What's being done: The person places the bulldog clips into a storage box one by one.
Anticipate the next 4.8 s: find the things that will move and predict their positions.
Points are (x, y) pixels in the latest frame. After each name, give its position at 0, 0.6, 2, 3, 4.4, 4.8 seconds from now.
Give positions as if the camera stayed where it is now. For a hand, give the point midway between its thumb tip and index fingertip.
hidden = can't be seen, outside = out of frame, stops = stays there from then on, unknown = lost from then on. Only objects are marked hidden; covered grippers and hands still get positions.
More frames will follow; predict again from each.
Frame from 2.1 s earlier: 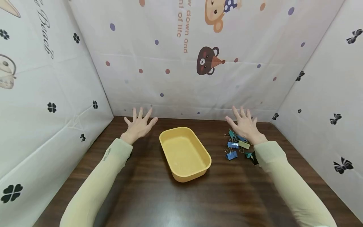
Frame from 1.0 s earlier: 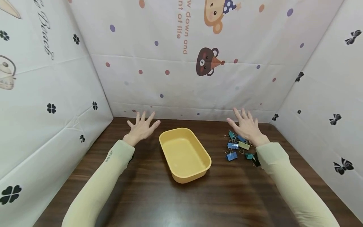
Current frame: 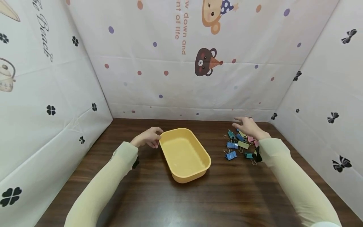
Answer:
blue bulldog clip: (231, 156) (231, 156) (229, 156) (223, 148) (208, 136) (202, 136)
right hand: (235, 121) (232, 141) (229, 147) (225, 139) (209, 127) (203, 126)

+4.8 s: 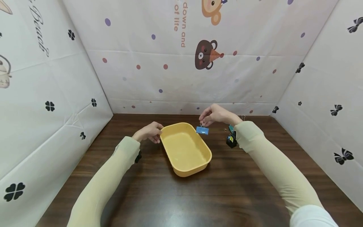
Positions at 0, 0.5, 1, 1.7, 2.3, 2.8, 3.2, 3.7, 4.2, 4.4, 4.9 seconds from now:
blue bulldog clip: (202, 131) (195, 133) (189, 137) (191, 148) stops
blue bulldog clip: (233, 139) (233, 139) (233, 139) (233, 139) (233, 139) (233, 139) (233, 139) (229, 141) (227, 137) (225, 135) (221, 131)
right hand: (203, 121) (195, 123) (188, 128) (200, 122) (228, 122) (234, 129) (234, 131) (231, 133) (231, 130) (230, 128) (225, 123)

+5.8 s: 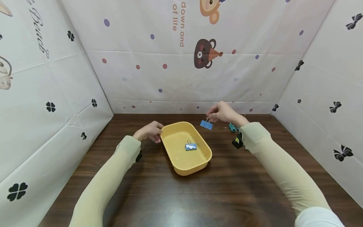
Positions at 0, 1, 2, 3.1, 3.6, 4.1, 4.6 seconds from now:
blue bulldog clip: (206, 125) (189, 132) (182, 140) (179, 147) stops
right hand: (210, 116) (190, 123) (182, 131) (230, 115) (251, 123) (259, 132) (261, 132)

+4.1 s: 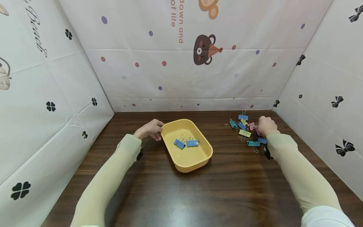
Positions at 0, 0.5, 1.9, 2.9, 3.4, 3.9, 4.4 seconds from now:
pink bulldog clip: (259, 132) hidden (258, 127) (240, 118) (232, 117) (223, 118) (211, 120)
right hand: (259, 128) (261, 128) (264, 122) (245, 112) (237, 110) (228, 110) (215, 113)

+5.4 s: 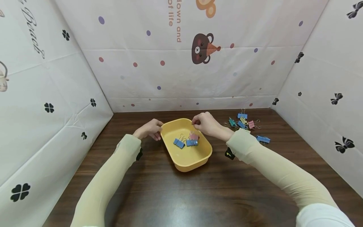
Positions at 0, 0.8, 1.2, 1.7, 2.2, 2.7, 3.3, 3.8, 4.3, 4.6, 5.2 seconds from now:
pink bulldog clip: (194, 137) (191, 148) stops
pink bulldog clip: (252, 125) (252, 125) (252, 125) (252, 125) (251, 124) (252, 126) (251, 127) (251, 127) (249, 124) (245, 122) (238, 117)
right hand: (194, 125) (231, 112) (249, 111) (259, 117) (260, 121) (260, 124) (260, 124) (261, 121) (259, 118) (256, 115) (246, 111)

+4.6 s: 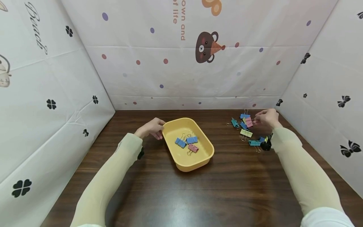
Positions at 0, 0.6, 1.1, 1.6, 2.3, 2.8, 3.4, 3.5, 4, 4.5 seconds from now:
pink bulldog clip: (248, 122) (241, 118) (227, 116) (215, 116) (199, 130) (197, 145) stops
right hand: (260, 116) (250, 112) (236, 109) (223, 109) (204, 122) (200, 125) (238, 117) (242, 119) (244, 129) (245, 132)

